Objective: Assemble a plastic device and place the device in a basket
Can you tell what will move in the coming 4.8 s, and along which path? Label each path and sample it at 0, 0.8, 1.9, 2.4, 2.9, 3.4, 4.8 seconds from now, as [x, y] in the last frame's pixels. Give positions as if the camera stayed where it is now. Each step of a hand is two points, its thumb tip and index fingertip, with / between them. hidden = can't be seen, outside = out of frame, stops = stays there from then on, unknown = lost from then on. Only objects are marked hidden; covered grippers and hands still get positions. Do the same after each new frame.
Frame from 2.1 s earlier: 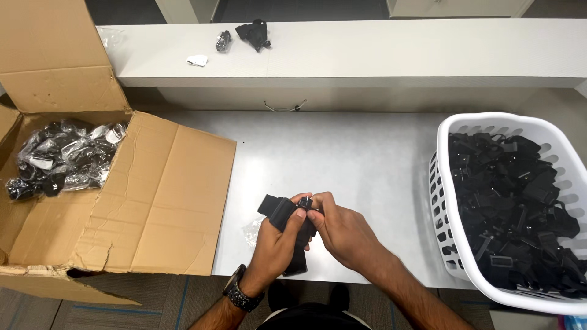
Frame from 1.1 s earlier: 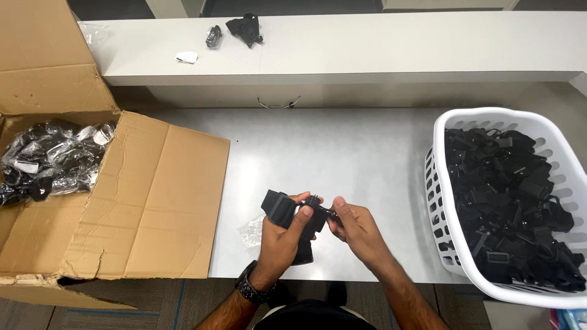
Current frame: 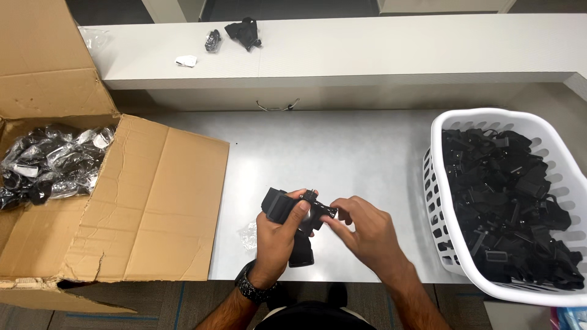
black strap mount: [294, 215] [293, 214] [329, 225] [328, 221] [297, 212] [283, 213] [298, 218]
black thumb screw: [328, 211] [331, 211] [356, 220] [367, 214] [332, 206] [318, 204] [332, 210]
left hand: [306, 203]/[307, 194] [306, 204]/[303, 197] [338, 216]/[337, 207] [340, 209]/[333, 202] [313, 204]/[311, 197] [297, 205]/[295, 195] [314, 211]/[310, 201]
right hand: [324, 220]/[334, 207] [329, 217]/[335, 215] [366, 214]/[368, 245] [364, 222]/[368, 209] [336, 209]/[336, 206] [320, 212]/[322, 203] [339, 211]/[334, 218]

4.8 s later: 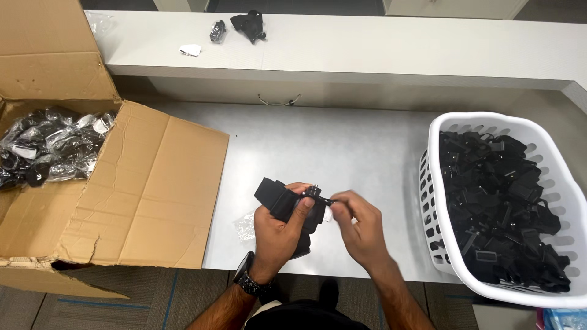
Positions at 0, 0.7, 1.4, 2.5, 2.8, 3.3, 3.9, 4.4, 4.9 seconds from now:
right hand: [334, 202]/[328, 210] [338, 201]/[337, 212] [330, 204]/[333, 202] [338, 193]/[331, 223] [326, 207]/[330, 207] [334, 201]/[330, 221] [329, 202]/[333, 216] [331, 206]/[321, 223] [321, 200]/[318, 209]

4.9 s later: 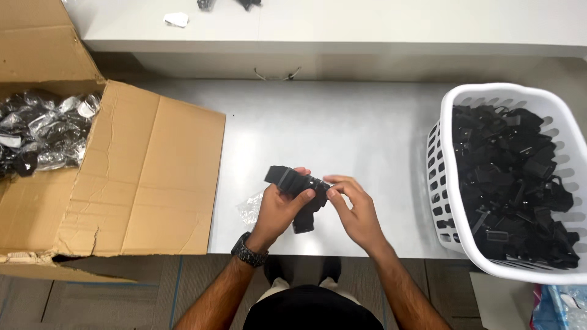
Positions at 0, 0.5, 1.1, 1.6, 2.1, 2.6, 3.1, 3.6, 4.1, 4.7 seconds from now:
black strap mount: [299, 190] [318, 180] [348, 191] [344, 202] stops
black phone clamp: hidden hidden [309, 191] [307, 191] [307, 191] [311, 193] [310, 195] [309, 195] [322, 201] [316, 209]
small clear plastic bag: hidden hidden [310, 190] [307, 188] [307, 191] [311, 192] [312, 194] [312, 194] [322, 199] [316, 205]
left hand: [316, 192]/[306, 170] [298, 213]/[295, 209] [312, 201]/[306, 197] [304, 203]/[305, 189] [305, 210]/[299, 183] [310, 214]/[305, 185] [307, 215]/[304, 187] [298, 210]/[302, 182] [320, 206]/[321, 195] [307, 198]/[311, 195]
right hand: [330, 189]/[326, 197] [333, 182]/[339, 178] [353, 201]/[355, 199] [342, 192]/[340, 186] [325, 196]/[326, 185] [325, 196]/[329, 184] [329, 191]/[332, 182] [336, 188]/[336, 182] [330, 202]/[330, 195] [328, 203]/[324, 192]

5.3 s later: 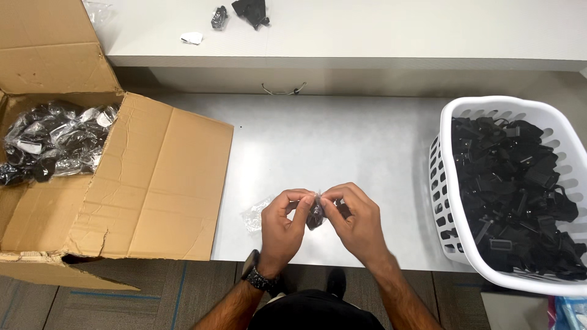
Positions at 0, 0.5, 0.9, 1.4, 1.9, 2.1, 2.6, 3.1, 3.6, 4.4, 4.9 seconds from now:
black phone clamp: [315, 214] [315, 213] [315, 203] [318, 205] [319, 203] [319, 190] [322, 190] [320, 194] [323, 202] stops
small clear plastic bag: [316, 210] [316, 207] [316, 204] [320, 203] [319, 202] [321, 190] [318, 191] [324, 199] [328, 204] [317, 205] [314, 203]
left hand: [309, 197]/[312, 198] [301, 185]/[307, 189] [305, 193]/[307, 194] [310, 196]/[315, 198] [314, 197]/[316, 202] [301, 192]/[304, 200] [303, 198]/[304, 199] [298, 202]/[294, 179] [301, 205]/[300, 202] [291, 195]/[289, 204] [287, 195]/[287, 204]
right hand: [323, 199]/[321, 198] [338, 192]/[334, 194] [333, 207]/[334, 190] [330, 200]/[323, 194] [328, 202]/[324, 196] [336, 194]/[332, 193] [322, 207]/[328, 189] [343, 205]/[339, 196] [348, 203]/[337, 196] [326, 215]/[330, 197] [329, 214]/[334, 196]

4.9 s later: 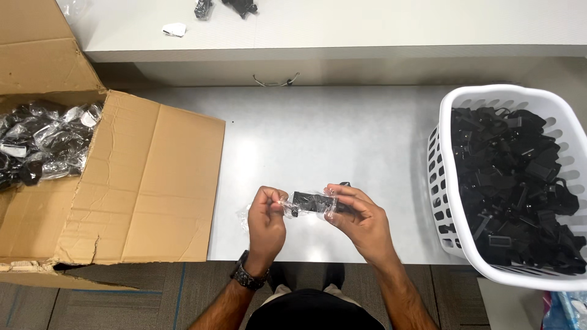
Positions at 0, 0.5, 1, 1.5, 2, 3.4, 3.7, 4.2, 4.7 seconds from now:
black strap mount: [345, 191] [345, 191] [345, 191] [345, 191] [358, 185] [378, 154] [364, 152] [348, 171] [353, 160]
black thumb screw: hidden hidden hidden hidden hidden [339, 171] [320, 179] hidden hidden
black phone clamp: [314, 203] [368, 185] [363, 187] [391, 181] [408, 201] [424, 204] [386, 204] [358, 216] [353, 217]
small clear plastic bag: [308, 204] [296, 190] [294, 177] [299, 186] stops
left hand: [279, 199]/[280, 207] [259, 197]/[261, 202] [277, 194]/[278, 192] [287, 201]/[290, 203] [342, 227]/[344, 218] [329, 179]/[346, 185] [321, 193]/[331, 197] [325, 215]/[318, 189] [323, 216]/[308, 174]
right hand: [324, 217]/[329, 197] [373, 198]/[378, 184] [366, 206]/[379, 192] [400, 196]/[412, 181] [425, 211]/[425, 200] [445, 212]/[442, 196] [409, 195]/[404, 185] [339, 217]/[340, 197] [332, 212]/[332, 202]

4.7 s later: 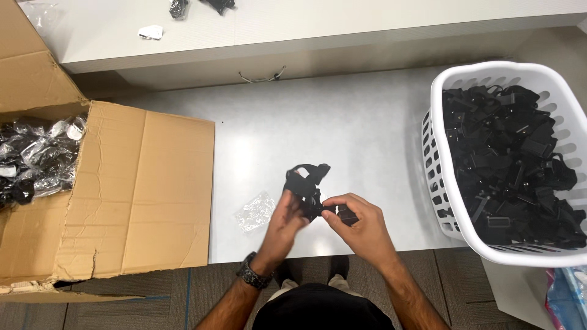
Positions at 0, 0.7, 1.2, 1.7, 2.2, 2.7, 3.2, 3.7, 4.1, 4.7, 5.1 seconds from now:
black strap mount: [307, 190] [316, 229] [323, 237] [315, 244] [312, 243] [321, 245] [321, 239] [318, 245] [319, 250] [324, 250] [322, 260]
black phone clamp: [346, 215] [362, 211] [361, 212] [359, 203] [361, 204] [359, 213] [354, 209] [358, 216] [351, 206] [354, 216] [353, 232]
left hand: [316, 217]/[298, 174] [333, 234]/[330, 206] [331, 228]/[328, 215] [324, 222]/[318, 217] [325, 229]/[321, 203] [319, 228]/[334, 212] [320, 224]/[334, 215] [326, 231]/[334, 218] [337, 236]/[336, 217] [312, 241]/[335, 223] [311, 247]/[339, 230]
right hand: [324, 212]/[324, 201] [341, 218]/[335, 207] [339, 204]/[335, 196] [358, 190]/[356, 170] [356, 200]/[369, 174] [358, 201]/[359, 185] [354, 199]/[341, 164] [355, 193]/[342, 183] [354, 186]/[342, 197] [354, 210]/[341, 186] [354, 224]/[334, 198]

